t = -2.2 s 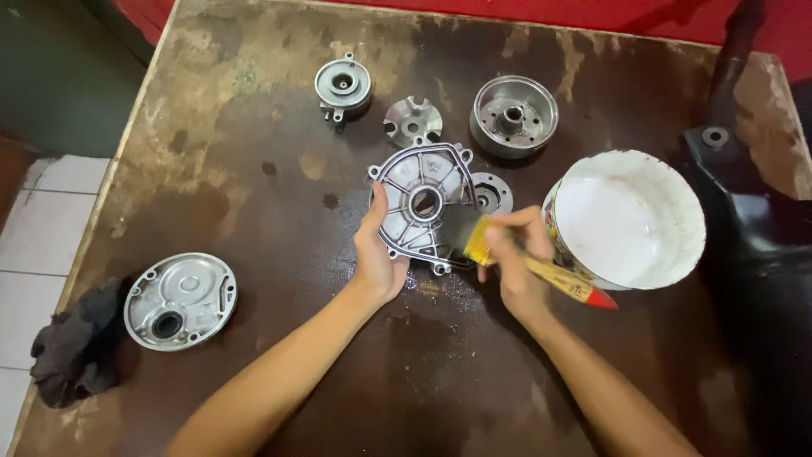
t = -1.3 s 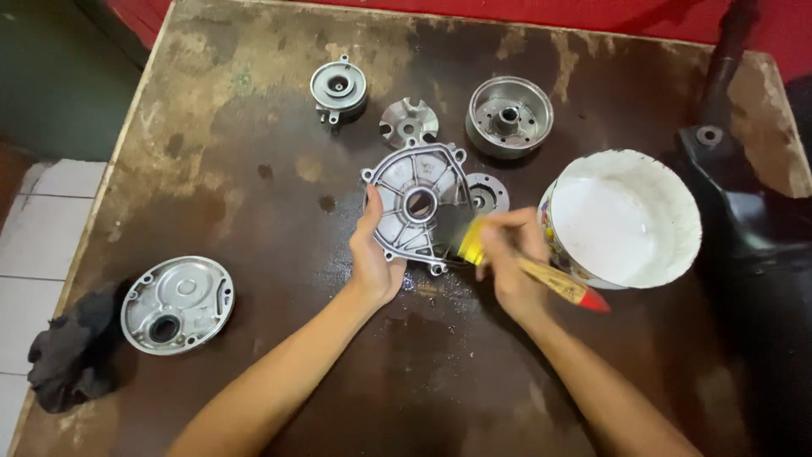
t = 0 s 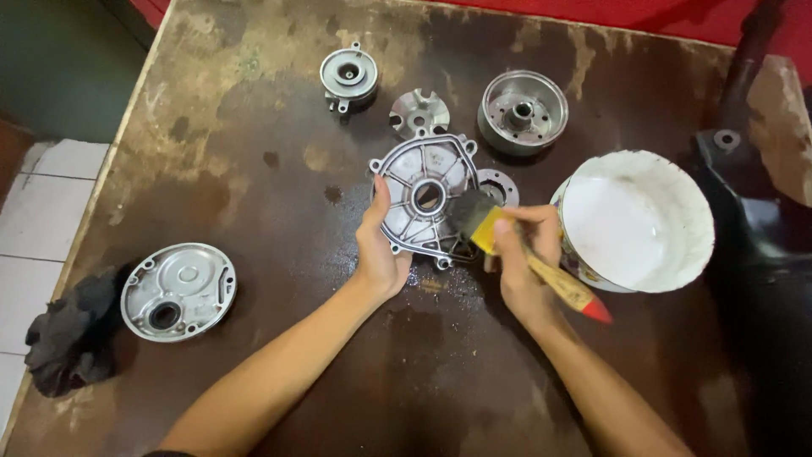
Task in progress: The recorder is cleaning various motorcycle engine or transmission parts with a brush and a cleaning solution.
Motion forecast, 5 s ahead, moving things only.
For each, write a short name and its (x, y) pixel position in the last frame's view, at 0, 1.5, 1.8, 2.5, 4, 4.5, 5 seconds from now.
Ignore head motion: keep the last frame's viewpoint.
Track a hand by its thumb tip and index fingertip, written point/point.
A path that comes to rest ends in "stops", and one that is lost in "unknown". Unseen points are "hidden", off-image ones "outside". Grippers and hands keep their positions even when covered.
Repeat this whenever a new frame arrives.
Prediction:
ribbed aluminum gearbox cover: (429, 201) (431, 202) (432, 203) (432, 203) (428, 201) (425, 200) (409, 189)
paintbrush with red-tipped handle: (527, 254) (532, 255) (532, 254) (532, 260) (539, 253) (543, 256) (543, 261)
left hand: (377, 182)/(414, 173) (378, 180)/(414, 168) (379, 181)/(416, 169) (379, 181)/(415, 171) (375, 180)/(417, 170) (371, 179)/(408, 165) (347, 174)/(388, 156)
right hand: (488, 235)/(496, 228) (493, 233)/(500, 223) (492, 236)/(500, 225) (487, 236)/(495, 224) (494, 232)/(501, 223) (498, 237)/(506, 226) (513, 236)/(519, 227)

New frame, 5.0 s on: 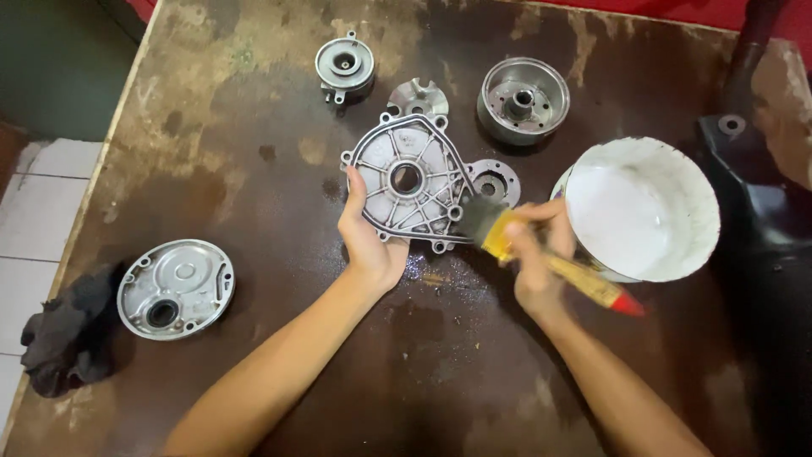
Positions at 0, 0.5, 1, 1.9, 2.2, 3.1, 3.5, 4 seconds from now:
ribbed aluminum gearbox cover: (410, 184) (419, 185) (456, 219) (450, 213) (453, 217) (452, 220) (445, 211) (435, 203)
paintbrush with red-tipped handle: (546, 256) (552, 249) (561, 235) (525, 190) (532, 207) (527, 218) (549, 205) (562, 202)
left hand: (346, 170)/(388, 151) (358, 165)/(404, 155) (380, 172)/(464, 172) (389, 172)/(437, 142) (389, 175)/(439, 146) (389, 175)/(438, 149) (376, 171)/(428, 143) (360, 170)/(411, 140)
right hand: (514, 231)/(521, 223) (526, 215)/(529, 209) (498, 222)/(499, 207) (470, 189)/(470, 167) (477, 200)/(498, 195) (480, 198)/(494, 203) (488, 201)/(499, 204) (504, 195)/(517, 201)

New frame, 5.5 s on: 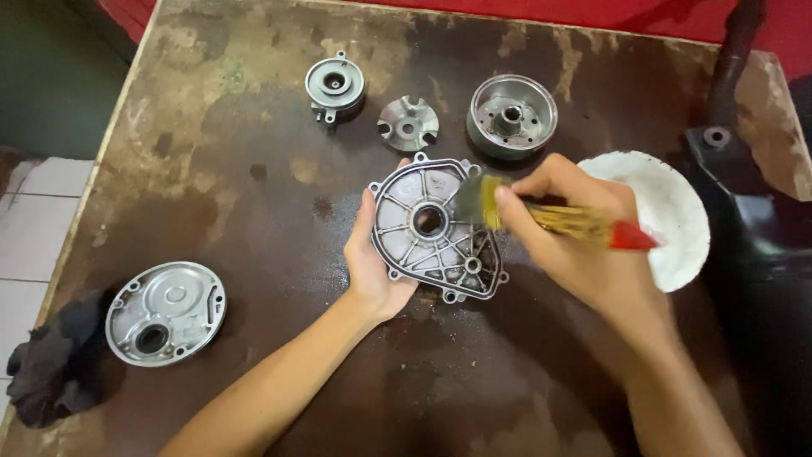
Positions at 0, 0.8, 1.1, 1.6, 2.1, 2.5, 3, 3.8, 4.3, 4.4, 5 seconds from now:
ribbed aluminum gearbox cover: (434, 227) (429, 222) (433, 231) (444, 240) (453, 244) (454, 243) (448, 240) (429, 226) stops
paintbrush with red-tipped handle: (552, 218) (531, 231) (535, 238) (540, 224) (516, 231) (505, 249) (502, 256) (524, 249) (525, 254) (546, 225) (537, 239)
left hand: (365, 187)/(412, 160) (358, 186)/(406, 159) (361, 188)/(412, 161) (377, 191)/(426, 167) (389, 194)/(441, 172) (388, 194)/(438, 171) (383, 193)/(431, 169) (355, 188)/(404, 158) stops
right hand: (494, 212)/(508, 216) (484, 217)/(500, 228) (493, 213)/(507, 221) (487, 203)/(502, 210) (464, 214)/(479, 218) (459, 227)/(471, 229) (453, 235)/(464, 242) (472, 236)/(489, 238) (480, 233)/(495, 241) (483, 221)/(497, 232) (481, 225)/(504, 236)

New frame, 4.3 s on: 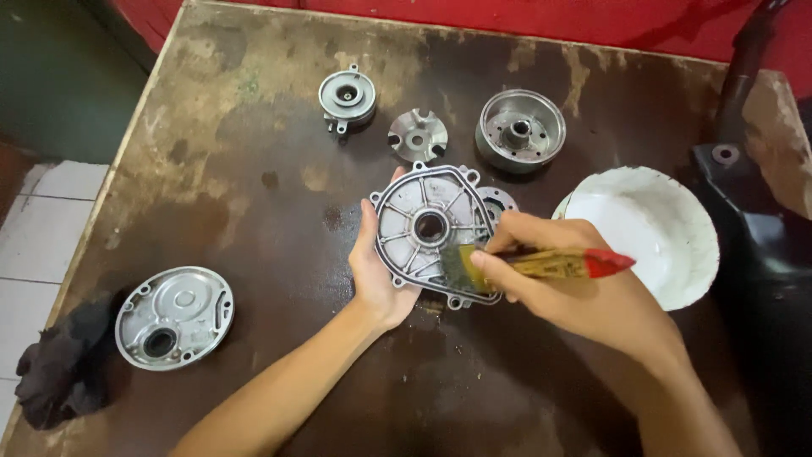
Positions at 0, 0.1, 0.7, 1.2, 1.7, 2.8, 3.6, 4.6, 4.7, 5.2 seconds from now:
ribbed aluminum gearbox cover: (435, 235) (439, 231) (440, 234) (437, 231) (441, 229) (452, 246) (443, 241) (440, 232) (438, 234) (448, 241)
paintbrush with red-tipped handle: (533, 264) (554, 235) (545, 249) (540, 244) (551, 237) (554, 237) (543, 253) (535, 252) (525, 274) (506, 270)
left hand: (361, 194)/(408, 164) (363, 194)/(411, 164) (367, 192)/(414, 164) (363, 192)/(411, 161) (366, 194)/(411, 163) (382, 197)/(432, 173) (371, 196)/(421, 169) (366, 195)/(414, 165) (363, 195)/(411, 166) (377, 197)/(424, 169)
right hand: (488, 241)/(503, 250) (491, 230)/(505, 242) (489, 234)/(512, 245) (480, 239)/(495, 247) (493, 224)/(508, 235) (489, 225)/(502, 231) (494, 238)/(513, 246) (478, 245)/(494, 256) (478, 247)/(495, 252) (452, 256)/(462, 265)

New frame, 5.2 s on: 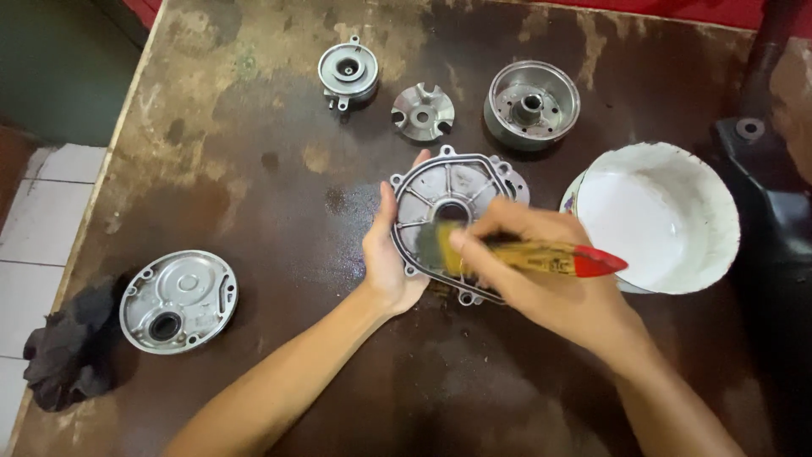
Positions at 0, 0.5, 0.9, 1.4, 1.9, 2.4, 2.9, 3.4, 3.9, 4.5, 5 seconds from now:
paintbrush with red-tipped handle: (516, 255) (523, 241) (517, 252) (519, 253) (517, 253) (516, 253) (524, 248) (528, 238) (526, 238) (514, 251) (520, 237)
left hand: (380, 179)/(429, 150) (389, 184)/(443, 157) (389, 184)/(444, 159) (387, 184)/(441, 156) (385, 181)/(437, 153) (382, 180)/(437, 153) (388, 180)/(437, 150) (387, 181)/(440, 152) stops
right hand: (458, 241)/(470, 250) (460, 233)/(468, 232) (465, 234)/(476, 235) (466, 234)/(482, 231) (463, 232)/(477, 232) (465, 232)/(476, 232) (470, 233)/(482, 230) (472, 225)/(485, 225) (470, 224)/(483, 221) (460, 234)/(472, 230) (474, 214)/(489, 205)

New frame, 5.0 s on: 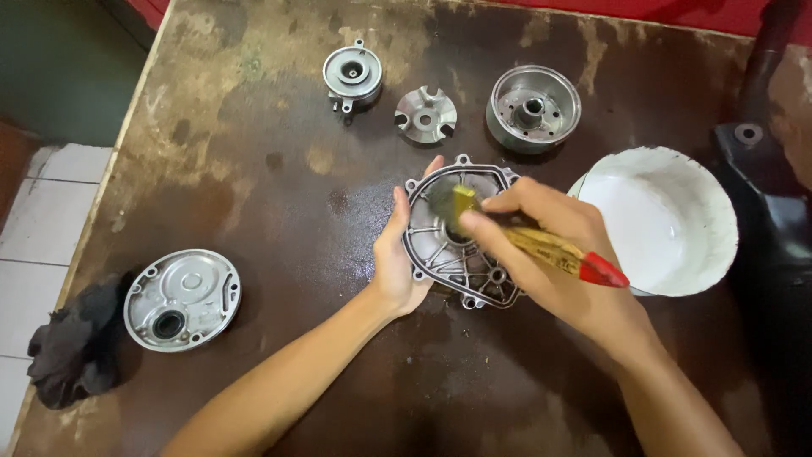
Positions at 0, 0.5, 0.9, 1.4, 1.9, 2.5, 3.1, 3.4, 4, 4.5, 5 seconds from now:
paintbrush with red-tipped handle: (521, 237) (530, 239) (536, 227) (546, 226) (541, 235) (556, 222) (547, 228) (531, 244) (527, 240) (532, 235) (532, 237)
right hand: (476, 214)/(491, 206) (478, 216)/(490, 215) (481, 216)/(492, 210) (491, 213)/(500, 216) (492, 210)/(503, 211) (499, 200)/(511, 203) (494, 205)/(508, 210) (483, 221)/(491, 225) (470, 226)/(485, 229) (475, 227)/(485, 225) (476, 222)/(488, 220)

